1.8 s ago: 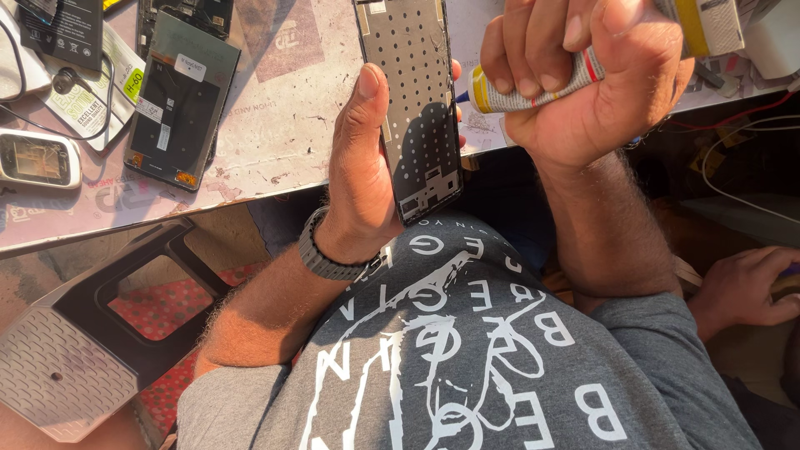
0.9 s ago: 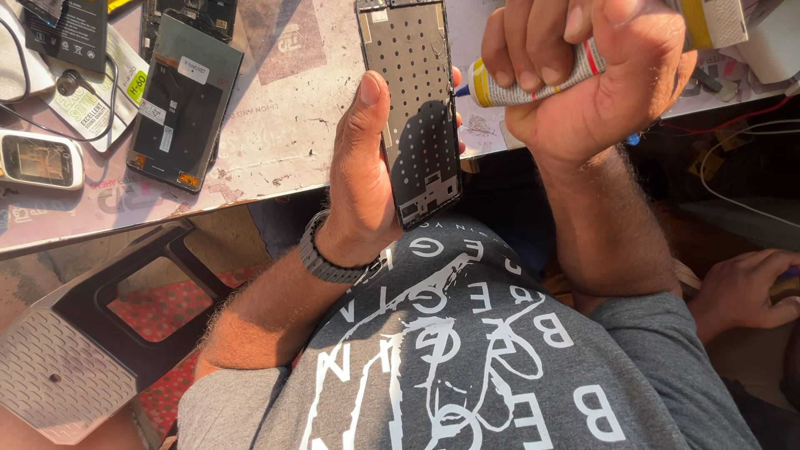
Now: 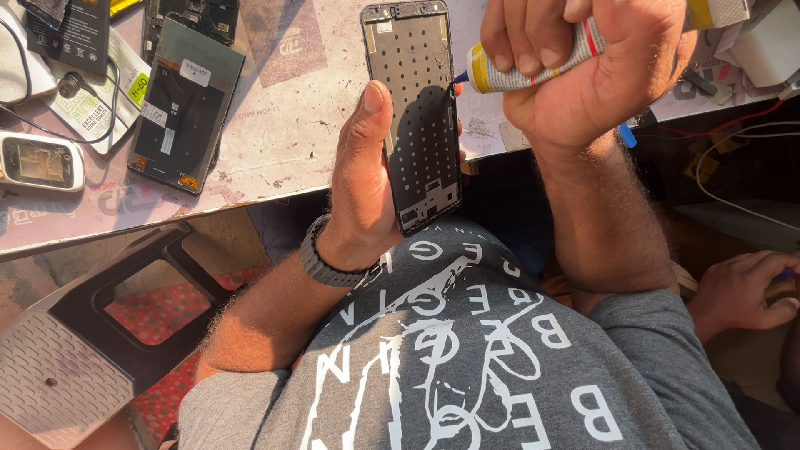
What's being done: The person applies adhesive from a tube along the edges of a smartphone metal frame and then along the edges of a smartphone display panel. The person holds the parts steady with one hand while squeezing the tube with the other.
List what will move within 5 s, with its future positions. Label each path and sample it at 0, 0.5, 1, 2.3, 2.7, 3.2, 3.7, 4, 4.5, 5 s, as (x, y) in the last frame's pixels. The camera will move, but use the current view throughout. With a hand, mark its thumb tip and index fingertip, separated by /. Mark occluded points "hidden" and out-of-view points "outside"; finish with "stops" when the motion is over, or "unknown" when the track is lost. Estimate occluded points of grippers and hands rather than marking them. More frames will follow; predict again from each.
perforated smartphone metal frame: (414, 115) (497, 274) (505, 312) (533, 303) (541, 301) (541, 302) (557, 312) (563, 315) (590, 316) (551, 278)
adhesive tube with blue nozzle: (586, 40) (699, 237) (719, 263) (785, 225) outside (792, 204) outside outside outside outside
left hand: (372, 84)/(457, 86) (444, 261)/(520, 238) (462, 304)/(534, 274) (495, 293)/(554, 245) (507, 290)/(561, 241) (504, 293)/(560, 244) (522, 301)/(577, 254) (526, 300)/(581, 261) (539, 291)/(617, 254) (504, 250)/(574, 230)
right hand: outside/(584, 26) (729, 186)/(660, 202) (780, 221)/(703, 235) outside/(774, 197) outside/(788, 186) outside/(788, 189) outside outside outside outside

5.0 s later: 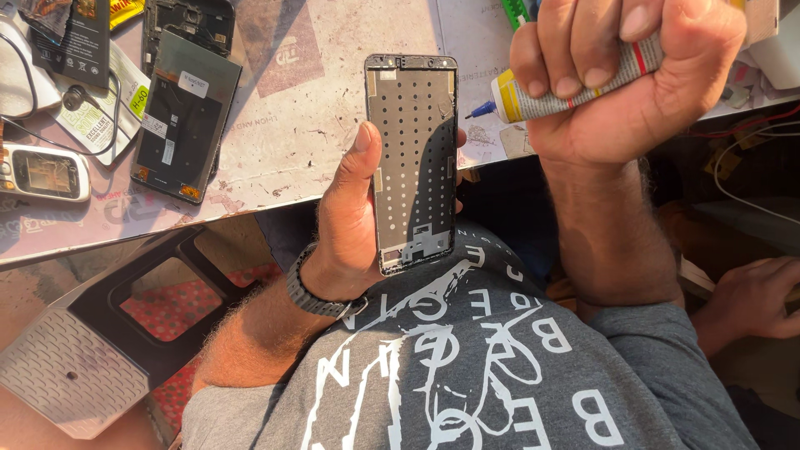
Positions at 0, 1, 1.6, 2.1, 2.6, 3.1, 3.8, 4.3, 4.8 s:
perforated smartphone metal frame: (414, 162) hidden (431, 175) (426, 169) (426, 165) stops
adhesive tube with blue nozzle: (628, 60) (644, 20) (638, 13) (637, 1) (669, 1) outside outside outside outside
right hand: outside/(630, 28) outside/(633, 3) outside outside outside outside outside outside outside

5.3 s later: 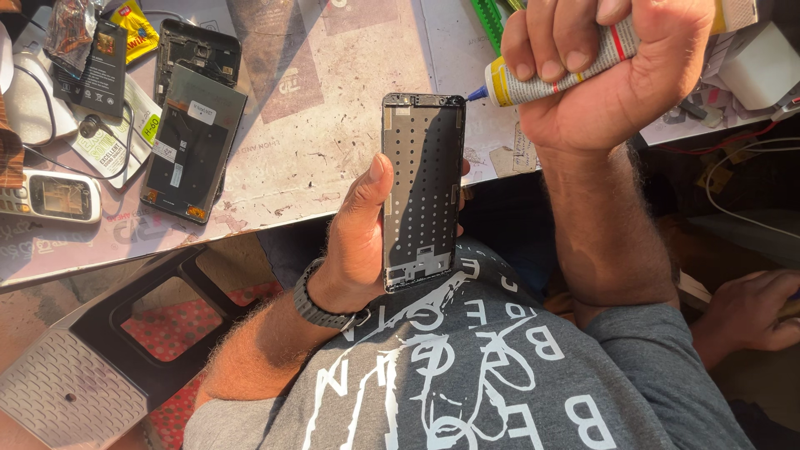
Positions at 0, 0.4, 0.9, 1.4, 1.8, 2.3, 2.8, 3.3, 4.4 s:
adhesive tube with blue nozzle: (612, 44) (606, 44) (605, 36) (601, 41) (589, 30) (592, 29) (618, 33) (579, 37) (565, 38)
right hand: outside/(599, 31) outside/(594, 32) outside/(598, 29) outside/(586, 32) outside/(576, 34) outside/(580, 30) outside/(596, 26) outside/(570, 26) outside/(558, 30)

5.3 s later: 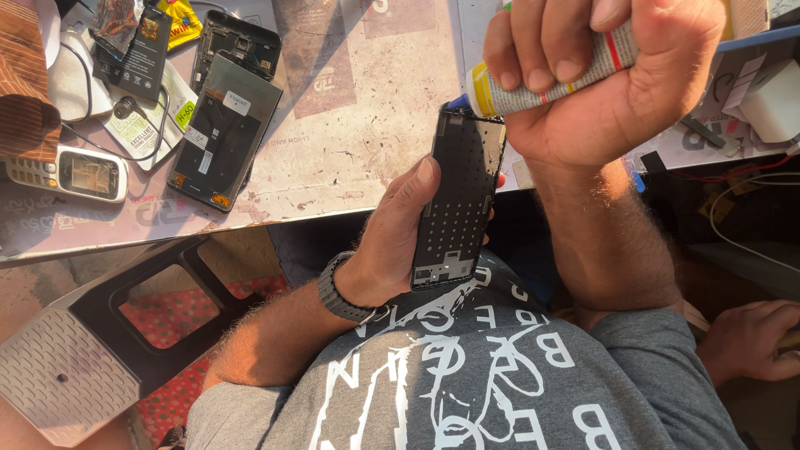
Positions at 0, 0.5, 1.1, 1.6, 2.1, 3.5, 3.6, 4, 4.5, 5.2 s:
perforated smartphone metal frame: (458, 198) (458, 195) (459, 198) (458, 202) (457, 198) (447, 170) (451, 170) (444, 173) (441, 172) (442, 181)
adhesive tube with blue nozzle: (605, 55) (610, 49) (607, 61) (632, 60) (622, 58) (590, 147) (561, 166) (513, 205) (500, 206) (501, 200)
left hand: (422, 157)/(487, 171) (420, 158)/(482, 167) (424, 160)/(483, 168) (423, 164)/(483, 174) (422, 161)/(482, 165) (399, 122)/(479, 150) (403, 123)/(475, 146) (410, 134)/(459, 154) (405, 142)/(460, 142) (387, 168)/(446, 134)
right hand: outside/(597, 40) outside/(598, 35) (676, 7)/(594, 49) outside/(608, 45) outside/(607, 41) (645, 101)/(577, 125) (613, 114)/(555, 145) (546, 171)/(507, 190) (519, 163)/(493, 192) (510, 165)/(492, 183)

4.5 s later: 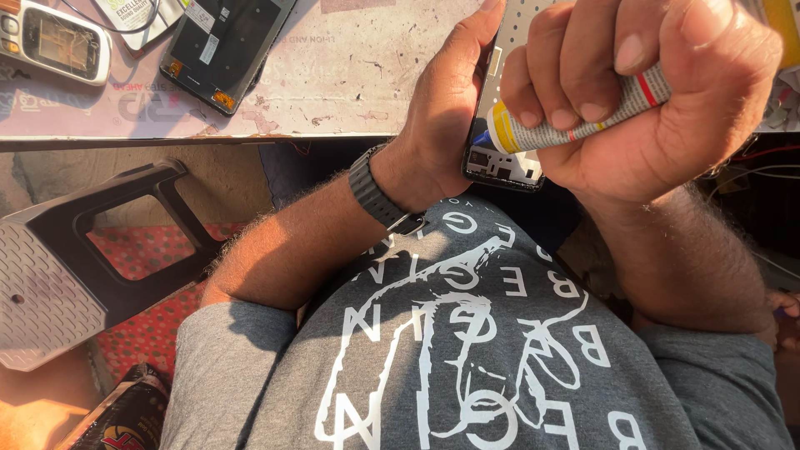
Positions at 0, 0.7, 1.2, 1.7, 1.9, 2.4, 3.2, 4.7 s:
perforated smartphone metal frame: (515, 69) (521, 75) (526, 76) (530, 76) (532, 75) (531, 76) (537, 76) (541, 83)
adhesive tube with blue nozzle: (638, 91) (650, 76) (657, 58) (666, 38) (669, 36) (658, 57) (677, 16) outside
left hand: (479, 13)/(548, 30) (458, 36)/(533, 13) (486, 8)/(549, 49) (487, 10)/(549, 32) (490, 3)/(553, 32) (486, 4)/(554, 36) (494, 3)/(552, 34) (494, 9)/(555, 46)
right hand: (711, 6)/(626, 73) outside/(632, 55) outside/(641, 43) outside/(650, 32) outside/(650, 28) outside/(642, 31) outside/(657, 5) outside/(656, 12)

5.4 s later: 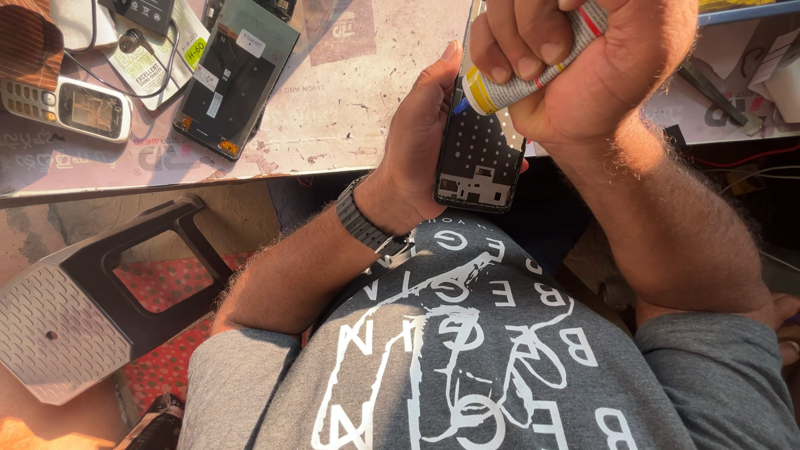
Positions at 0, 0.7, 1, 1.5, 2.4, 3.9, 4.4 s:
adhesive tube with blue nozzle: (582, 27) (589, 14) (589, 10) outside outside outside outside
left hand: (448, 51)/(514, 70) (450, 50)/(521, 84) (450, 53)/(520, 87) (450, 49)/(522, 80) (455, 58)/(514, 97) (462, 53)/(532, 81) (460, 54)/(530, 71)
right hand: outside/(566, 43) outside/(573, 42) outside/(574, 22) outside/(577, 24) outside outside outside

